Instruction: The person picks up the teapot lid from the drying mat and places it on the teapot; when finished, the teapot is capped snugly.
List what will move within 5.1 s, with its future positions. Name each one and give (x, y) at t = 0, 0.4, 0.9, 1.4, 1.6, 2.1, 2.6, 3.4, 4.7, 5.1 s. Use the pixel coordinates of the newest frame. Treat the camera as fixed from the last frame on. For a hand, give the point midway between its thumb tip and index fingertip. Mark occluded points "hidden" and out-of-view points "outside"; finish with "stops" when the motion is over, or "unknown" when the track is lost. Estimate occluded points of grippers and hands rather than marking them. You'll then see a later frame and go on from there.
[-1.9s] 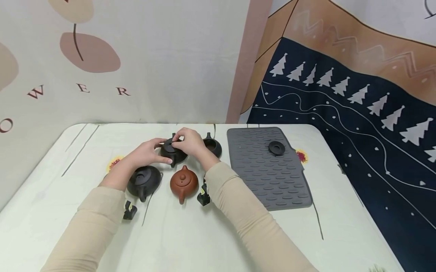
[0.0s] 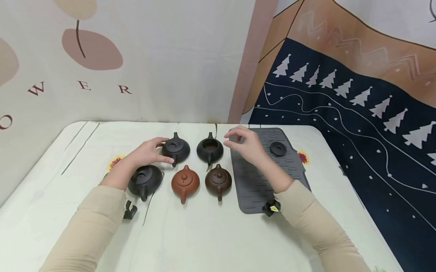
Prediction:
round black teapot lid: (278, 149) (278, 149) (278, 149) (278, 149) (278, 149) (278, 149) (278, 149) (275, 145) (233, 135) (223, 135)
left hand: (165, 149) (165, 150) (173, 143) (192, 143) (195, 144) (198, 147) (201, 150) (200, 150) unknown
right hand: (219, 140) (245, 144) (267, 147) (276, 146) (277, 146) (276, 148) (275, 148) (271, 144) (229, 133) (219, 133)

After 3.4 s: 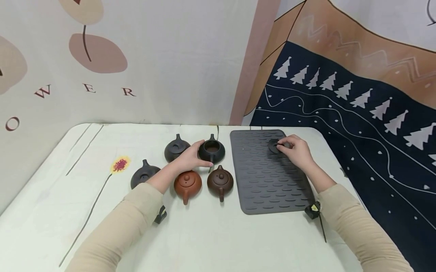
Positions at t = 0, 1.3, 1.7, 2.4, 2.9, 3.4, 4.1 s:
round black teapot lid: (276, 146) (234, 136) (224, 136) (214, 140) (211, 144) stops
right hand: (272, 145) (231, 135) (220, 135) (209, 138) (206, 141) (206, 143) unknown

